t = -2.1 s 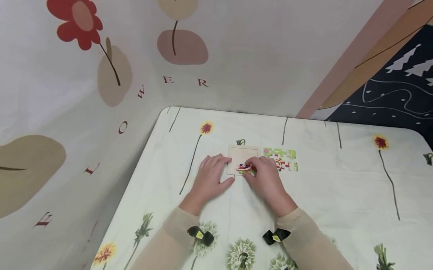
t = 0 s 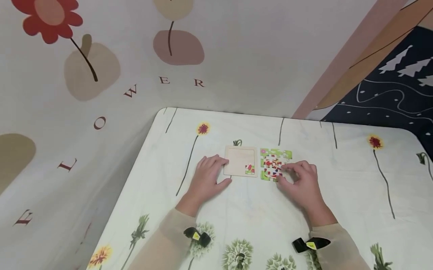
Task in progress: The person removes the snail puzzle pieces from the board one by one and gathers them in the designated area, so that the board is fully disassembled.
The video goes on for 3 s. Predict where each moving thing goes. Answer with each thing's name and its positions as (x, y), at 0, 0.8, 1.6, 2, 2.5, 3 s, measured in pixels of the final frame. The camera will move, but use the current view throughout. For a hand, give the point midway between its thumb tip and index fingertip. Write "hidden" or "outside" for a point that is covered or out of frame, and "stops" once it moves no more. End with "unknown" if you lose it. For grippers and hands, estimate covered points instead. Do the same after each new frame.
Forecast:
green and red corner puzzle piece: (250, 170) (250, 171) (248, 170) (261, 169) (285, 175) (289, 179)
right hand: (274, 175) (239, 172) (238, 171) (248, 168) (278, 174) (283, 183)

